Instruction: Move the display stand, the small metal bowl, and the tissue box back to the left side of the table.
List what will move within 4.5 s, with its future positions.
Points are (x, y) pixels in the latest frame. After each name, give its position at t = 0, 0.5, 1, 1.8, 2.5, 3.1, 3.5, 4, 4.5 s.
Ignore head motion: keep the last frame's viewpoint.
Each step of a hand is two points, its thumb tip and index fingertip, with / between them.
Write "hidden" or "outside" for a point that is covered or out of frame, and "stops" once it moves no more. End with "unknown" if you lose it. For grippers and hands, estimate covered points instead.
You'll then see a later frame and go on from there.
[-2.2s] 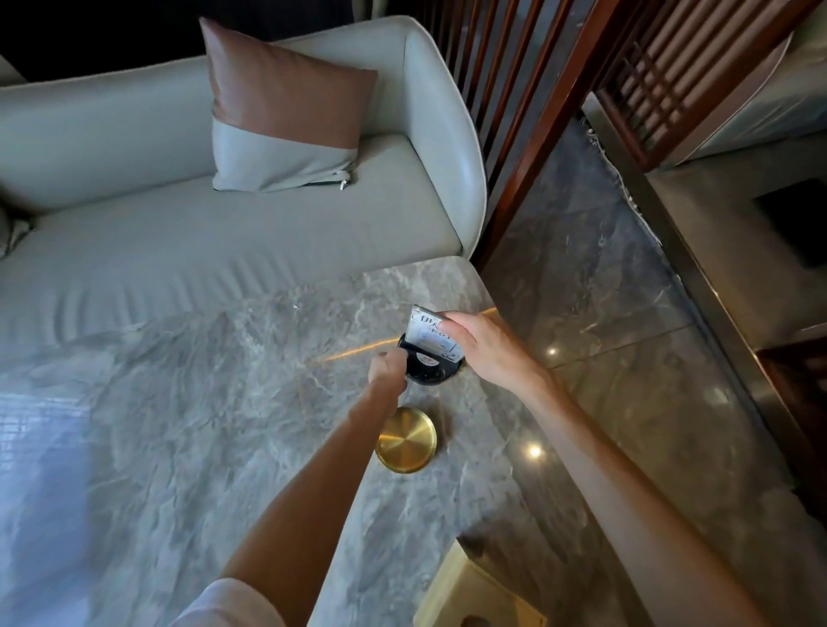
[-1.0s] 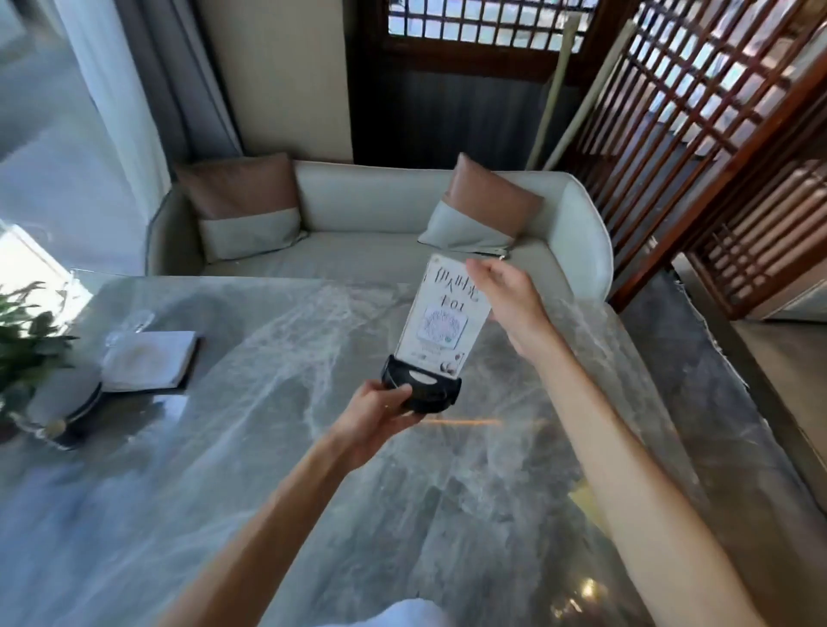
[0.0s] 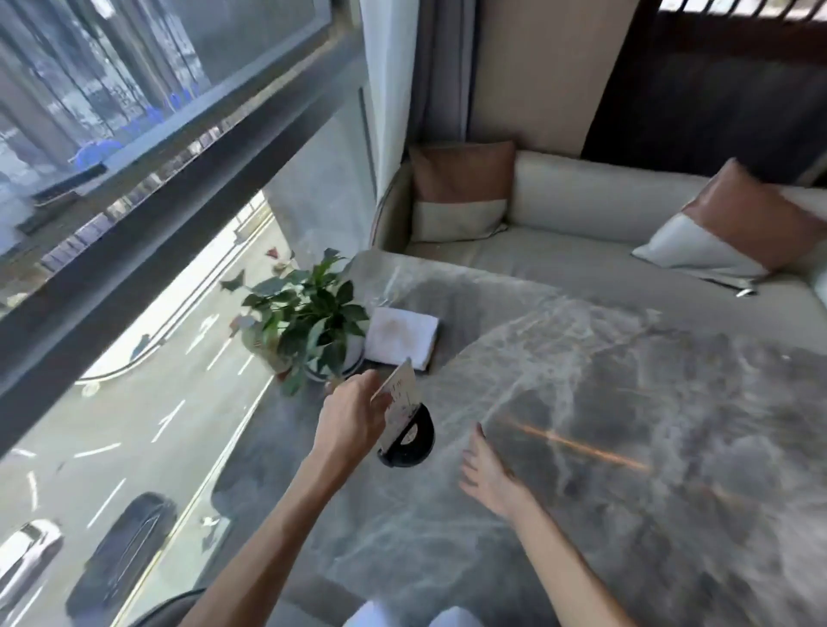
display stand with black base: (404, 418) (313, 428) (305, 428) stops
left hand: (384, 391)/(375, 395) (280, 402)/(263, 416) (280, 397)/(270, 405) (283, 401)/(274, 408) (317, 425)/(317, 381) (540, 539)/(527, 488) (637, 596)/(619, 537) outside/(769, 604) outside
right hand: (469, 424)/(468, 436) (350, 418)/(338, 426) (341, 413)/(335, 421) (332, 416)/(332, 425) (351, 445)/(370, 403) (640, 608)/(667, 561) outside/(794, 626) outside outside

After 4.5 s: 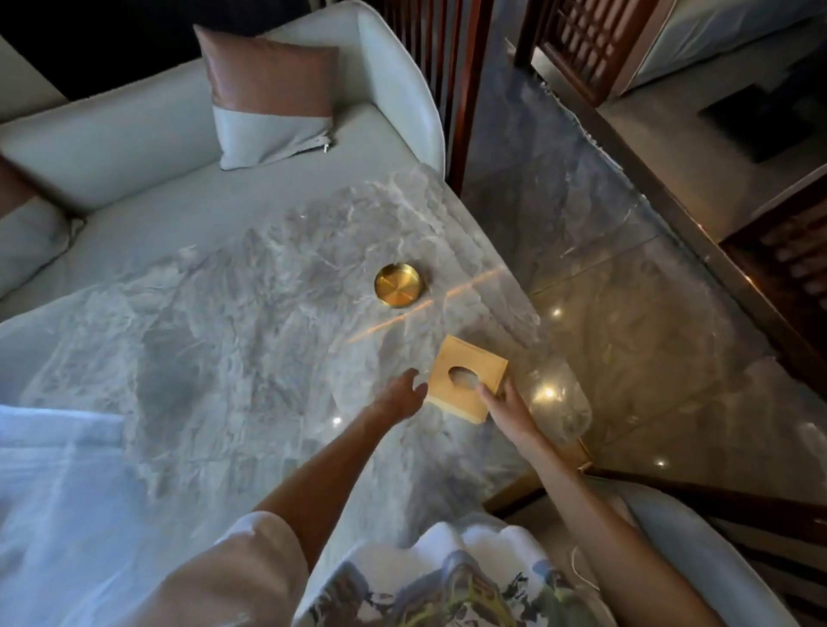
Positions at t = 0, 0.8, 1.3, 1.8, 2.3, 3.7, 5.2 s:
small gold metal bowl: (399, 284) (399, 284) (399, 284) (399, 284) (399, 284) outside outside
wooden tissue box: (465, 379) (410, 390) (259, 487) (275, 500) stops
left hand: (425, 384)/(414, 372) (401, 395)/(397, 394) (236, 503)/(236, 506) (250, 520)/(249, 517) (268, 393)/(241, 378) outside outside
right hand: (478, 385)/(499, 373) (414, 395)/(428, 381) (256, 498)/(269, 472) (266, 510)/(297, 484) (378, 364)/(390, 360) outside/(17, 566) outside

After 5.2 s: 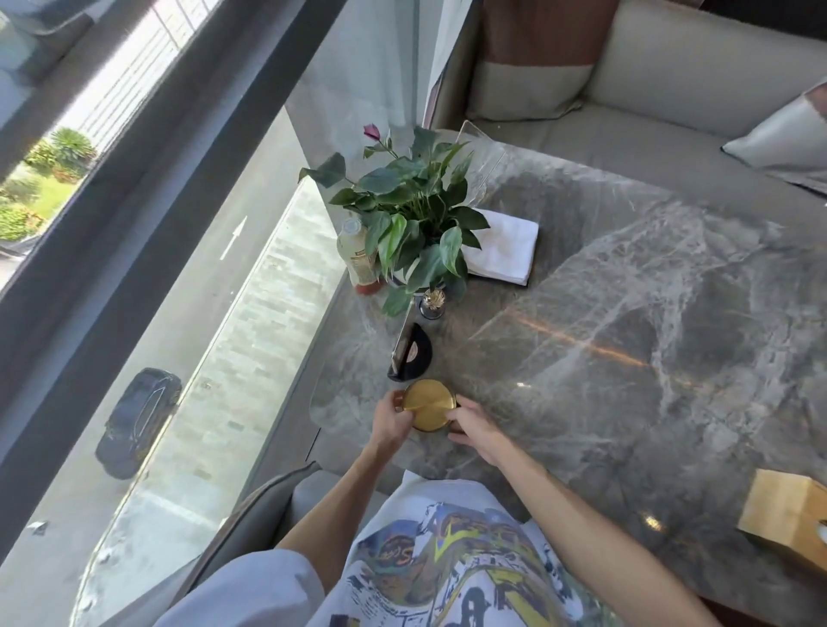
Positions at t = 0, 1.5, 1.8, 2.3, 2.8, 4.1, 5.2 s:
small gold metal bowl: (428, 405) (476, 367) stops
wooden tissue box: (791, 515) (791, 515) (791, 515) (808, 522) (796, 519) (444, 434) (456, 432)
left hand: (413, 417)/(408, 399) (454, 411)/(459, 373) (471, 409)/(474, 360) (705, 463)/(694, 436) outside/(819, 488) (453, 453)/(425, 440) (459, 443)/(438, 421)
right hand: (447, 414)/(448, 398) (481, 416)/(485, 383) (498, 413)/(498, 379) outside outside (459, 442)/(465, 435) (477, 434)/(489, 431)

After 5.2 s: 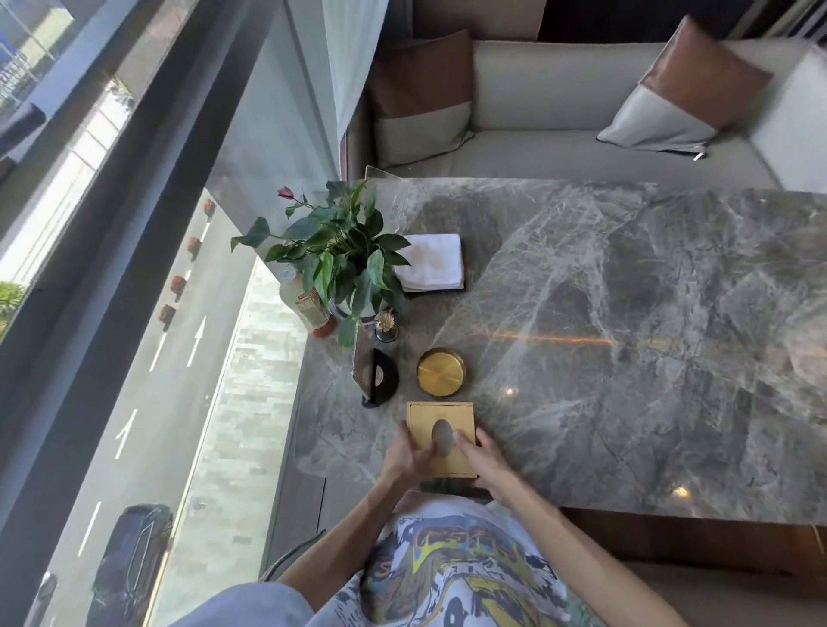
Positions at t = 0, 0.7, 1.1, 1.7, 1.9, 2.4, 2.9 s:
left hand: (438, 441)/(417, 429) (434, 444)/(417, 426) (434, 445)/(415, 425) (436, 447)/(415, 427) (433, 447)/(410, 421) (433, 445)/(411, 397) (426, 448)/(409, 396)
right hand: (454, 429)/(468, 425) (450, 433)/(461, 430) (449, 432)/(462, 427) (451, 432)/(465, 431) (449, 435)/(473, 423) (443, 466)/(463, 401) (441, 466)/(465, 399)

